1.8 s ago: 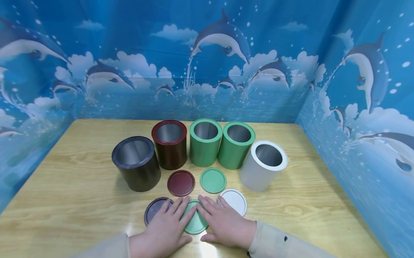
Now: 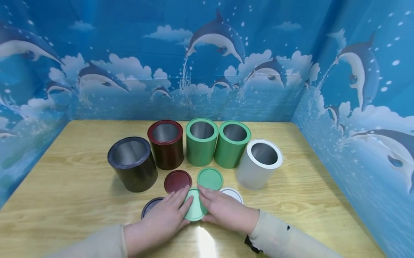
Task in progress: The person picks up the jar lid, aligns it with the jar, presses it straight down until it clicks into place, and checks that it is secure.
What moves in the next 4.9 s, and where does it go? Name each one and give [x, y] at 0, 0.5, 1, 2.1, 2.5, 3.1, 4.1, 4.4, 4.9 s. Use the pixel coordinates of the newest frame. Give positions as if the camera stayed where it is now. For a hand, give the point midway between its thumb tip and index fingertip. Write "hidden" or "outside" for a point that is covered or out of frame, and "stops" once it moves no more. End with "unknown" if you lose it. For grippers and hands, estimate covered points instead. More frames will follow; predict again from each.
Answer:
green round jar lid: [195, 205] [197, 200] [198, 194] [202, 177] [204, 169] [202, 155] [201, 137] [201, 134] [201, 131]
left hand: [191, 210] [192, 205] [193, 199] [196, 184] [198, 176] [197, 163] [196, 141] [197, 139] [197, 136]
right hand: [199, 206] [201, 202] [203, 197] [206, 181] [208, 174] [207, 161] [205, 141] unknown

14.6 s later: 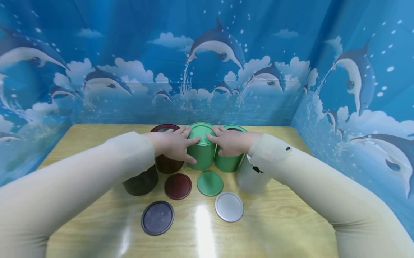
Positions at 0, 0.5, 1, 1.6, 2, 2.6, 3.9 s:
right hand: [210, 144] [210, 150] [209, 149] [209, 146] [205, 143] [205, 141] [224, 193]

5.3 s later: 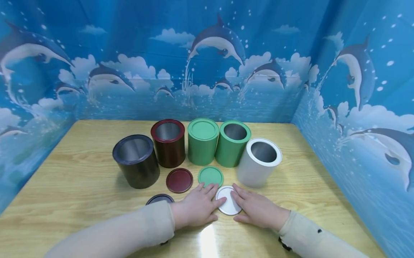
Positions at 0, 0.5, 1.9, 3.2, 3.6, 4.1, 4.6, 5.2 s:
white round jar lid: [229, 200] [228, 201] [228, 196] [238, 179] [246, 174] [252, 166] [260, 160] [263, 155]
right hand: [232, 204] [232, 204] [232, 199] [243, 185] [251, 179] [257, 172] [263, 166] [268, 161]

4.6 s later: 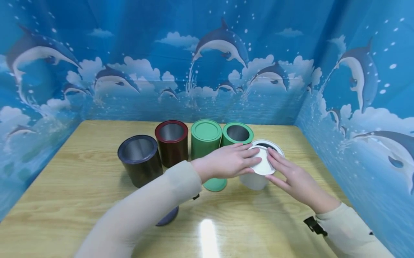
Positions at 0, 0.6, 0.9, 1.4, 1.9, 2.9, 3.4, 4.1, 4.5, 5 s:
white round jar lid: [262, 161] [266, 156] stops
right hand: [266, 167] [271, 162] [272, 161] [273, 158] [273, 157] [272, 158] [270, 153] [267, 155] stops

